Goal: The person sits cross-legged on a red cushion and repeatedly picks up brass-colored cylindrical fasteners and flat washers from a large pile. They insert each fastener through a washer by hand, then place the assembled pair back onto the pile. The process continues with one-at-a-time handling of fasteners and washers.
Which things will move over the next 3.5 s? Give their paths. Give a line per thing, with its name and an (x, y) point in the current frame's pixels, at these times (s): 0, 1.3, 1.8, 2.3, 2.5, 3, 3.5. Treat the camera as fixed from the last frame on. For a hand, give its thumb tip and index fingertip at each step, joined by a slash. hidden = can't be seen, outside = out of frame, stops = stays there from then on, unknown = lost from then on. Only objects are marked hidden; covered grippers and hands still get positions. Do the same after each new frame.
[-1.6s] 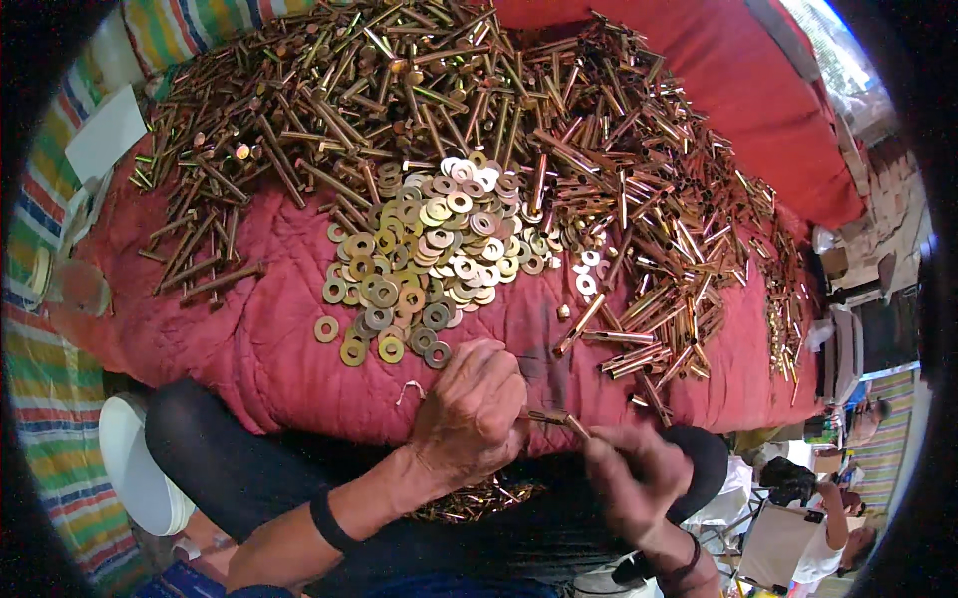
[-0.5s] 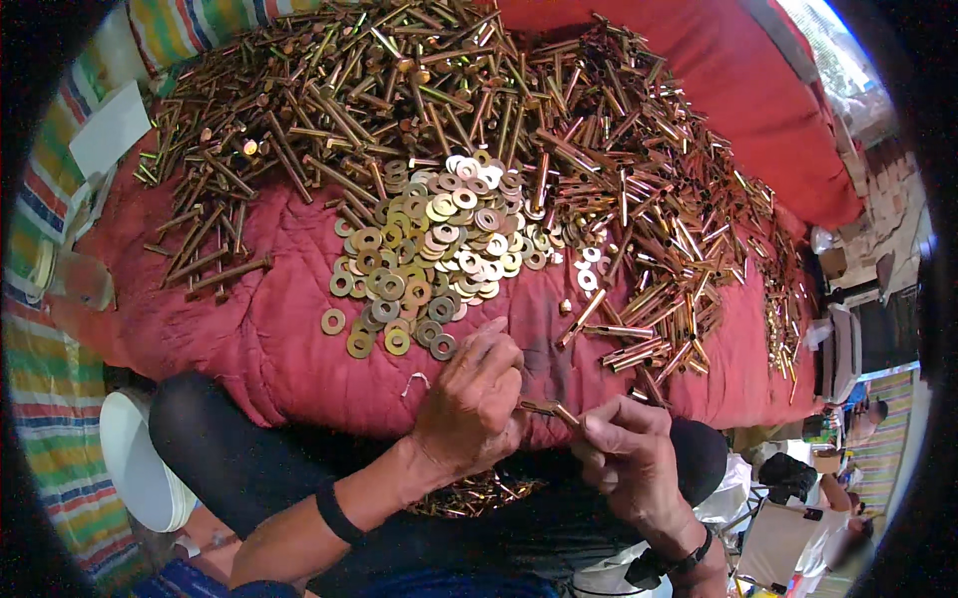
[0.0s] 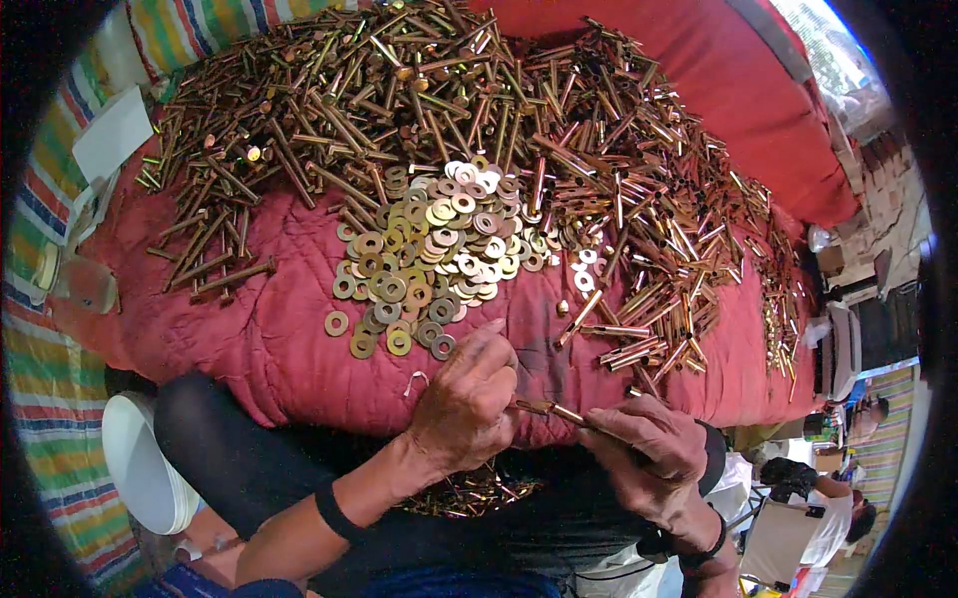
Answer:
long brass bolt: (524, 404) (534, 424) (504, 370) (479, 396) hidden hidden hidden
brass sleeve tube: (570, 416) (564, 428) (589, 363) (582, 361) hidden hidden hidden
left hand: (500, 405)/(502, 393) (523, 414)/(527, 403) (551, 392)/(550, 332) (525, 398)/(526, 344) (487, 390)/(495, 353) (503, 364)/(508, 337) (476, 364)/(490, 338)
right hand: (591, 442)/(596, 418) (582, 423)/(591, 422) (607, 376)/(610, 364) (605, 375)/(604, 361) (583, 352)/(596, 313) (588, 301)/(626, 256) (615, 294)/(655, 249)

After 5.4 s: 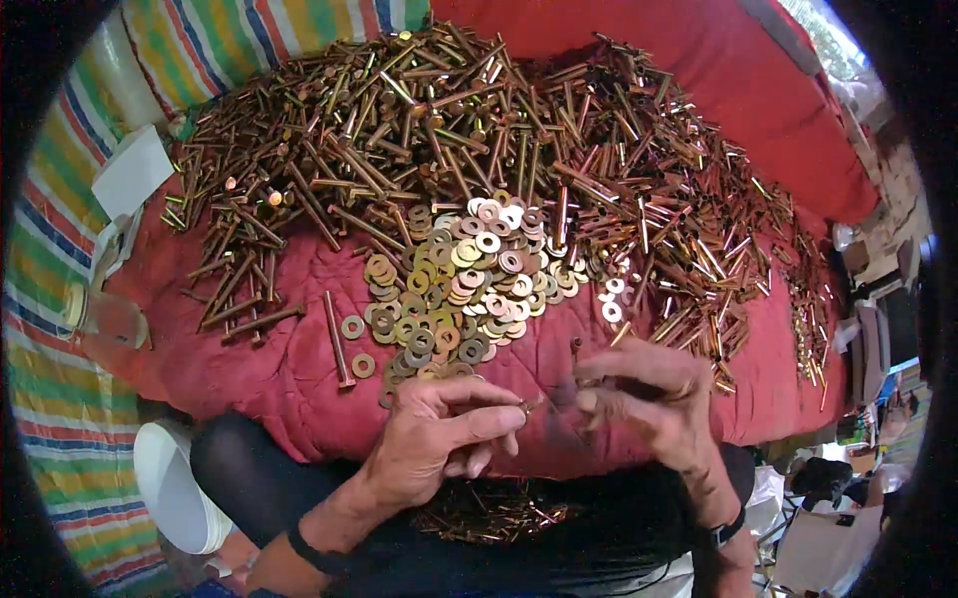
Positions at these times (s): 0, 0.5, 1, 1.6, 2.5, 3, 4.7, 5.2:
long brass bolt: (501, 417) (506, 459) (516, 456) (531, 452) (530, 440) (531, 442) hidden hidden
long brass bolt: (337, 341) (337, 341) (337, 341) (337, 341) (337, 341) (337, 341) (436, 372) (442, 374)
brass sleeve tube: (607, 350) (607, 350) (607, 350) (607, 350) (607, 350) (607, 350) (514, 406) (514, 402)
left hand: (510, 412)/(521, 407) (521, 438)/(535, 457) (529, 443)/(537, 459) (541, 465)/(536, 443) (539, 449)/(543, 438) (541, 449)/(544, 438) (433, 349)/(454, 333) (441, 364)/(460, 359)
right hand: (590, 389)/(584, 365) (577, 454)/(567, 422) (576, 457)/(572, 427) (575, 442)/(571, 428) (579, 443)/(584, 409) (563, 450)/(565, 419) (499, 398)/(489, 367) (496, 398)/(491, 379)

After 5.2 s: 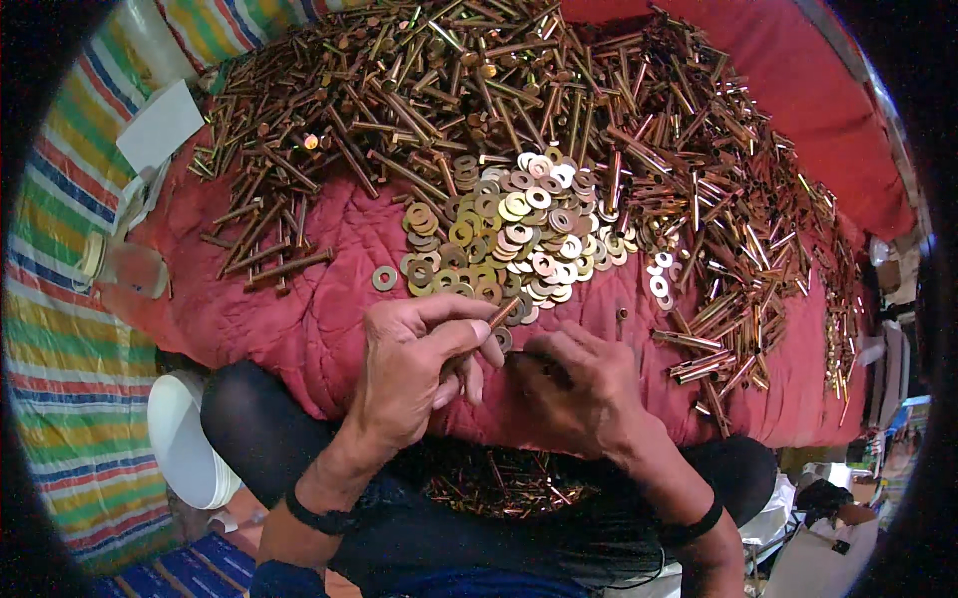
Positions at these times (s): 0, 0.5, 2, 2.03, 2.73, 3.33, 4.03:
long brass bolt: (479, 333) (514, 365) (557, 389) (560, 382) (548, 401) (529, 362) (529, 375)
brass sleeve tube: (551, 371) (611, 371) (593, 382) (598, 373) (573, 407) (563, 348) (562, 359)
small brass cone nut: (621, 314) (621, 314) (621, 314) (621, 314) (621, 314) (616, 325) (610, 339)
left hand: (481, 323)/(500, 319) (524, 367)/(530, 342) (567, 406)/(574, 360) (570, 398)/(577, 355) (541, 394)/(564, 376) (545, 370)/(555, 347) (541, 372)/(552, 372)
right hand: (532, 365)/(529, 344) (565, 355)/(576, 343) (610, 346)/(611, 301) (629, 329)/(621, 302) (641, 317)/(640, 306) (614, 328)/(613, 303) (612, 349)/(601, 329)

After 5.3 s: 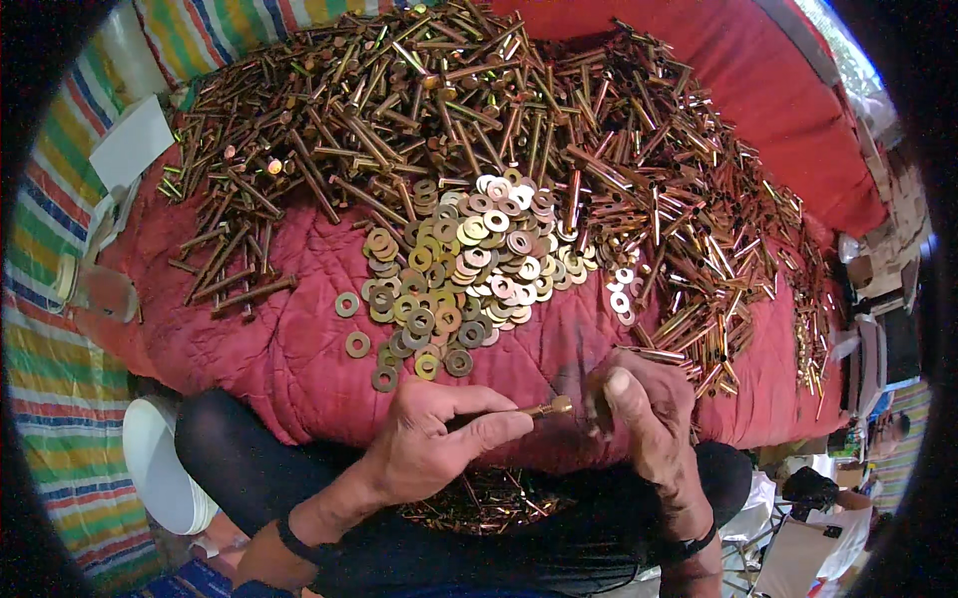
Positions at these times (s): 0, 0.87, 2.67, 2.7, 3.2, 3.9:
long brass bolt: (254, 295) (254, 295) hidden hidden (544, 390) (529, 375)
left hand: (520, 427)/(521, 421) (518, 422)/(523, 431) (277, 281)/(279, 257) (277, 276)/(278, 252) (496, 377)/(533, 336) (515, 386)/(519, 366)
right hand: (597, 383)/(588, 402) (552, 440)/(558, 397) (628, 307)/(625, 300) (618, 317)/(614, 310) (630, 335)/(631, 299) (683, 294)/(683, 267)

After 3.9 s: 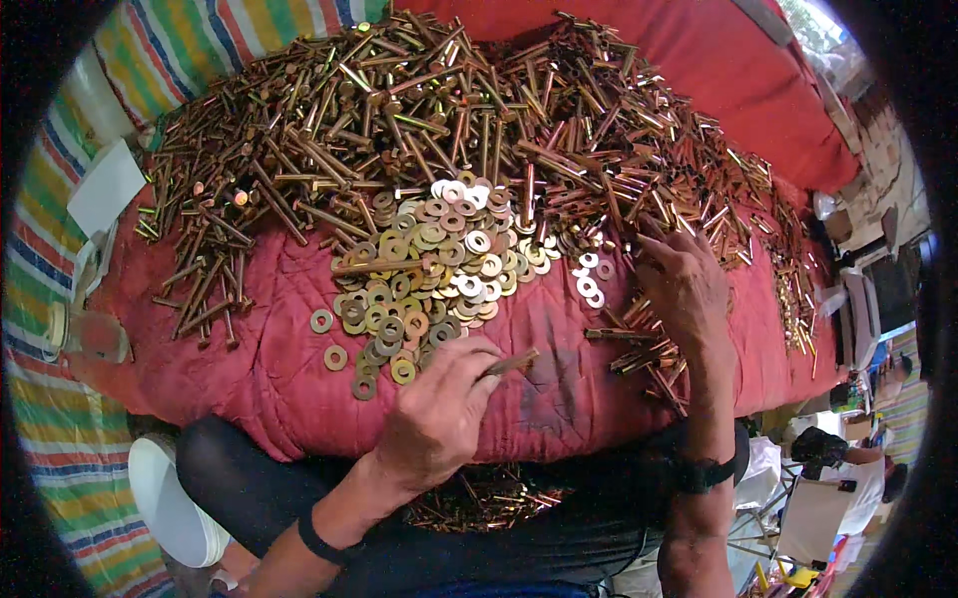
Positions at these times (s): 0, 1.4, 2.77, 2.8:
long brass bolt: (501, 368) (444, 365) (456, 376) (457, 376)
left hand: (490, 381)/(492, 360) (448, 367)/(459, 358) (475, 380)/(480, 361) (477, 382)/(482, 362)
right hand: (653, 270)/(650, 245) (523, 302)/(526, 284) (526, 338)/(521, 320) (523, 347)/(518, 326)

